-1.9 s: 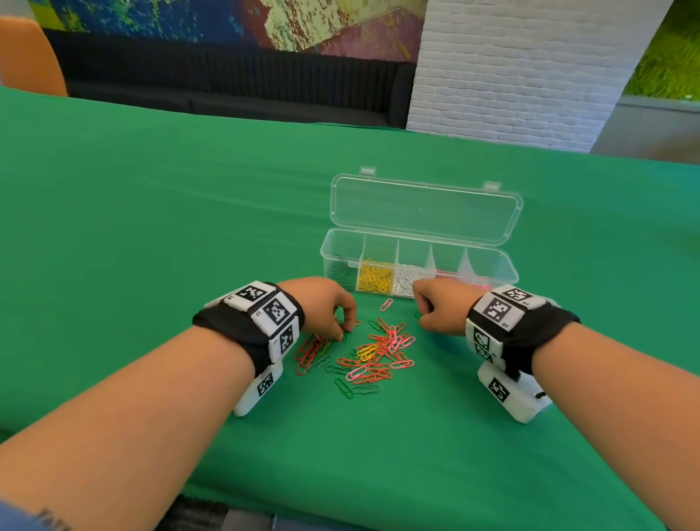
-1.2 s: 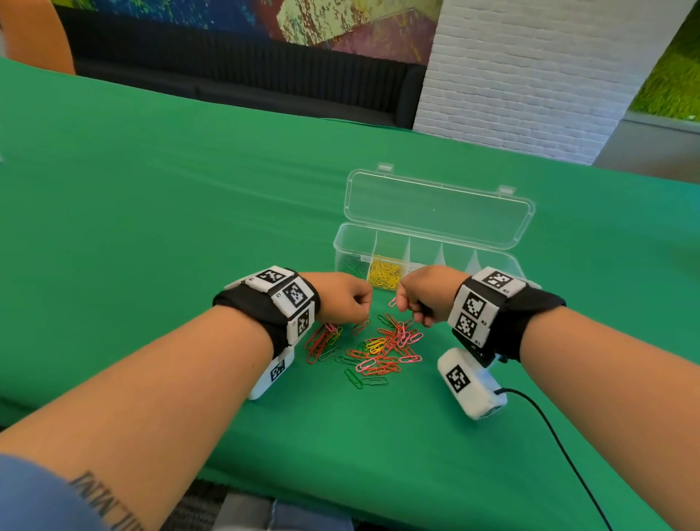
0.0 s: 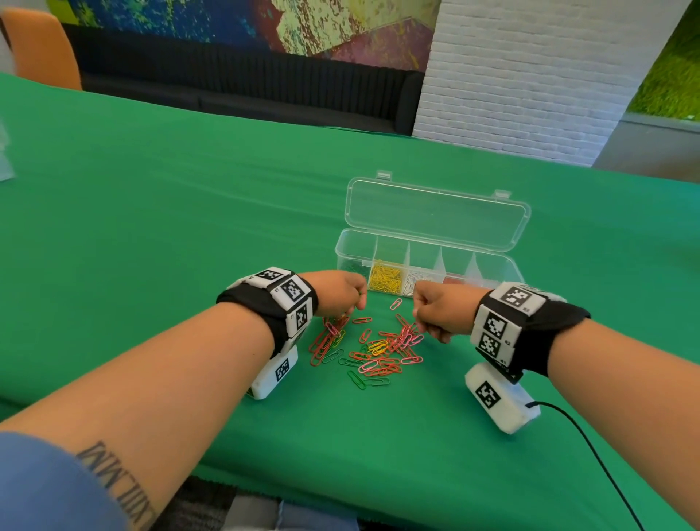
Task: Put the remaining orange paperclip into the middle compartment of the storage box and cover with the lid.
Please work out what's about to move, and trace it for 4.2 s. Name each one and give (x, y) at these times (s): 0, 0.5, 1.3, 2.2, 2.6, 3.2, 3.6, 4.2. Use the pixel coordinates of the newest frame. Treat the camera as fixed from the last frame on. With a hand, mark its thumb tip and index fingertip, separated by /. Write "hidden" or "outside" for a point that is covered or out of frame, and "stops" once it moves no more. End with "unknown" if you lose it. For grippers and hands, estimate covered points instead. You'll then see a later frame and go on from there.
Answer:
left hand: (346, 297)/(363, 309) (333, 360)/(330, 345) (318, 335)/(311, 329) (337, 353)/(328, 342) (336, 353)/(332, 349) (321, 305)/(328, 309) (348, 281)/(344, 310) (355, 365)/(352, 353)
right hand: (420, 311)/(420, 314) (392, 351)/(385, 368) (383, 356)/(365, 339) (382, 343)/(381, 347) (404, 320)/(405, 326) (377, 375)/(378, 372) (378, 373)/(382, 374) (424, 331)/(410, 337)

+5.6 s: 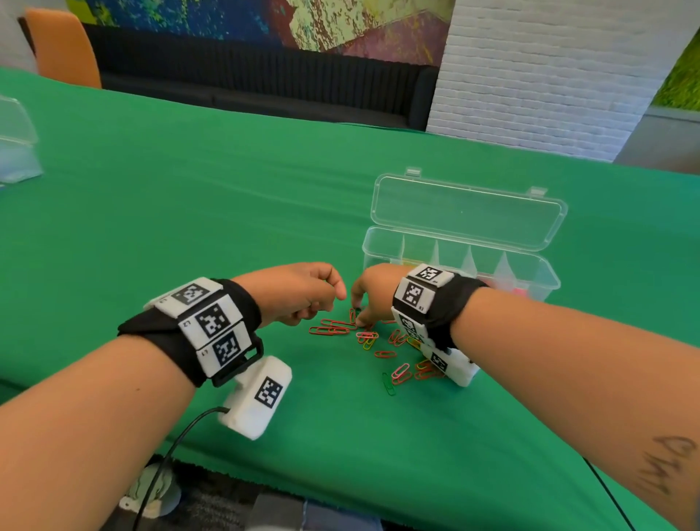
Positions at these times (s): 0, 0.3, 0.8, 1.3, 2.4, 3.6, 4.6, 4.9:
bunch of green paperclips: hidden hidden hidden (484, 322) (449, 268) hidden hidden hidden
left hand: (322, 303)/(340, 296) (345, 330)/(351, 322) (380, 381)/(391, 365) (386, 381)/(385, 380) (364, 238)/(380, 266) (393, 238)/(387, 244) (370, 339)/(381, 326) (377, 331)/(385, 323)
right hand: (353, 320)/(354, 305) (355, 323)/(365, 314) (390, 287)/(400, 298) (468, 313)/(476, 316) (443, 236)/(427, 257) (410, 216)/(411, 230) (427, 354)/(418, 351) (430, 347)/(423, 353)

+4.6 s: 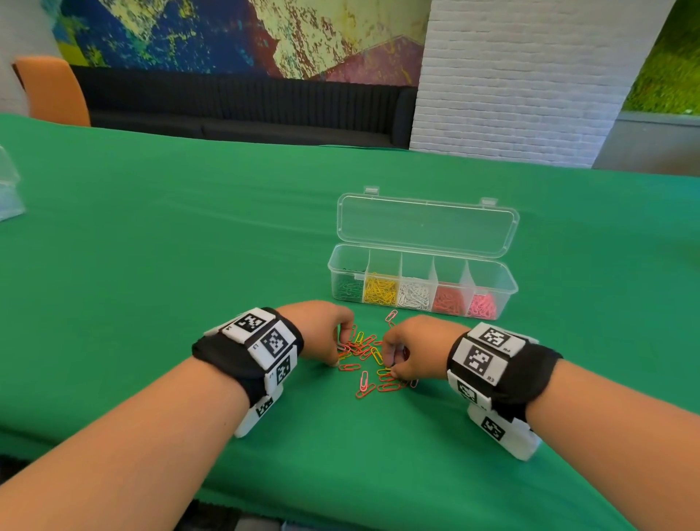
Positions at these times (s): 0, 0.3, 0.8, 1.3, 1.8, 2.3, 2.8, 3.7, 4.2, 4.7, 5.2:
bunch of yellow paperclips: hidden hidden hidden hidden hidden hidden hidden hidden (352, 279) (375, 255) hidden
bunch of yellow paperclips: hidden hidden hidden hidden hidden hidden hidden hidden (416, 287) (399, 255) hidden
left hand: (335, 354)/(344, 340) (341, 345)/(350, 337) (345, 362)/(347, 355) (343, 356)/(344, 357) (341, 317)/(364, 317) (356, 327)/(361, 327) (354, 333)/(365, 328) (362, 323)/(355, 325) (368, 258)/(366, 270) (384, 213)/(382, 239) (369, 254)/(366, 259)
right hand: (389, 365)/(382, 362) (392, 357)/(387, 364) (383, 371)/(383, 372) (387, 383)/(395, 379) (400, 335)/(390, 334) (377, 346)/(378, 350) (371, 351)/(361, 347) (384, 316)/(390, 326) (402, 281)/(401, 282) (397, 219)/(394, 242) (406, 248)/(397, 249)

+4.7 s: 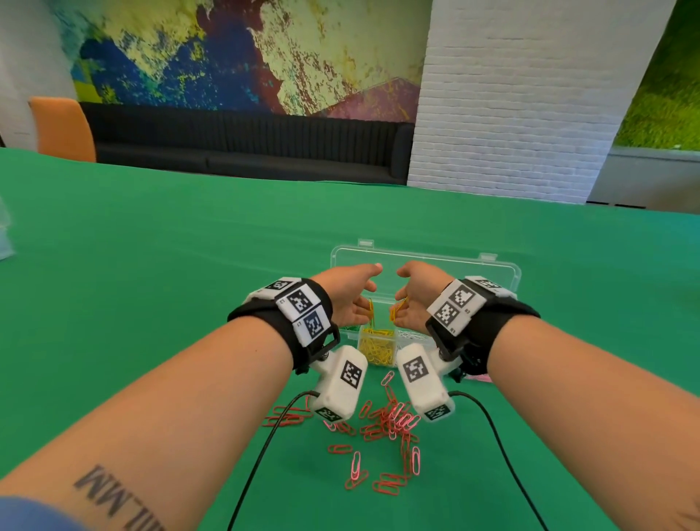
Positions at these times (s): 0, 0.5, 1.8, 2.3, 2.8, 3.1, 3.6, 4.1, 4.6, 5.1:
left hand: (379, 269)/(378, 294) (363, 316)/(360, 320) (333, 421)/(336, 415) (333, 396)/(339, 387) (335, 422)/(336, 419) (335, 408)/(339, 409) (320, 396)/(340, 412) (370, 451)/(343, 440) (375, 469)/(355, 450) (360, 470)/(358, 461)
right hand: (393, 274)/(391, 297) (403, 308)/(393, 310) (407, 409)/(402, 407) (425, 394)/(428, 400) (412, 420)/(392, 412) (406, 426)/(404, 417) (436, 381)/(435, 395) (421, 394)/(436, 409) (419, 434)/(419, 427) (421, 427)/(422, 424)

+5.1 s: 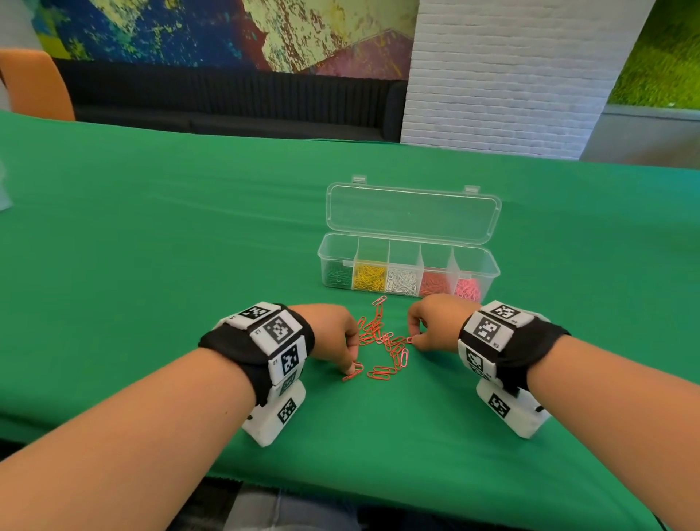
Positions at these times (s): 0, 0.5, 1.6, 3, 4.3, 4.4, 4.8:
left hand: (357, 365)/(355, 358) (354, 365)/(362, 358) (351, 298)/(366, 304) (372, 349)/(355, 338) (328, 296)/(339, 292) (346, 308)/(352, 314) (351, 316)/(375, 325)
right hand: (409, 334)/(410, 333) (420, 316)/(425, 318) (417, 362)/(419, 362) (416, 334)/(429, 337) (415, 350)/(421, 350) (415, 349)/(427, 348) (428, 305)/(426, 300)

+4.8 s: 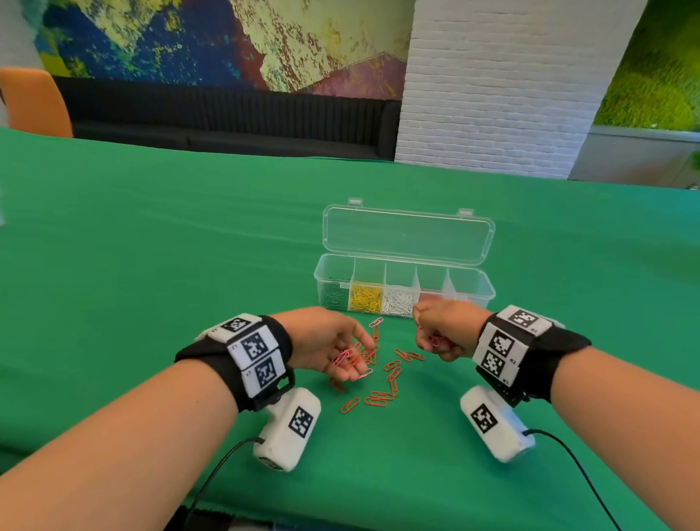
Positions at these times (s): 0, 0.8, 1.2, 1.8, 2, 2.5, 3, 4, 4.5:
bunch of pink paperclips: (345, 357) hidden hidden hidden hidden hidden hidden (442, 278) (459, 273)
bunch of pink paperclips: (439, 343) hidden hidden hidden hidden (476, 330) (469, 335) (500, 286) (494, 274)
left hand: (348, 340)/(372, 349) (336, 338)/(351, 356) (364, 377)/(362, 365) (333, 319)/(333, 318) (308, 289)/(317, 280) (335, 321)/(328, 322) (320, 335)/(320, 335) (444, 279)/(452, 274) (485, 239)/(474, 264)
right hand: (425, 328)/(423, 324) (394, 312)/(374, 318) (391, 326)/(393, 327) (418, 321)/(425, 328) (428, 321)/(427, 320) (454, 318)/(453, 326) (461, 329)/(445, 332) (497, 263)/(482, 273) (508, 229)/(479, 271)

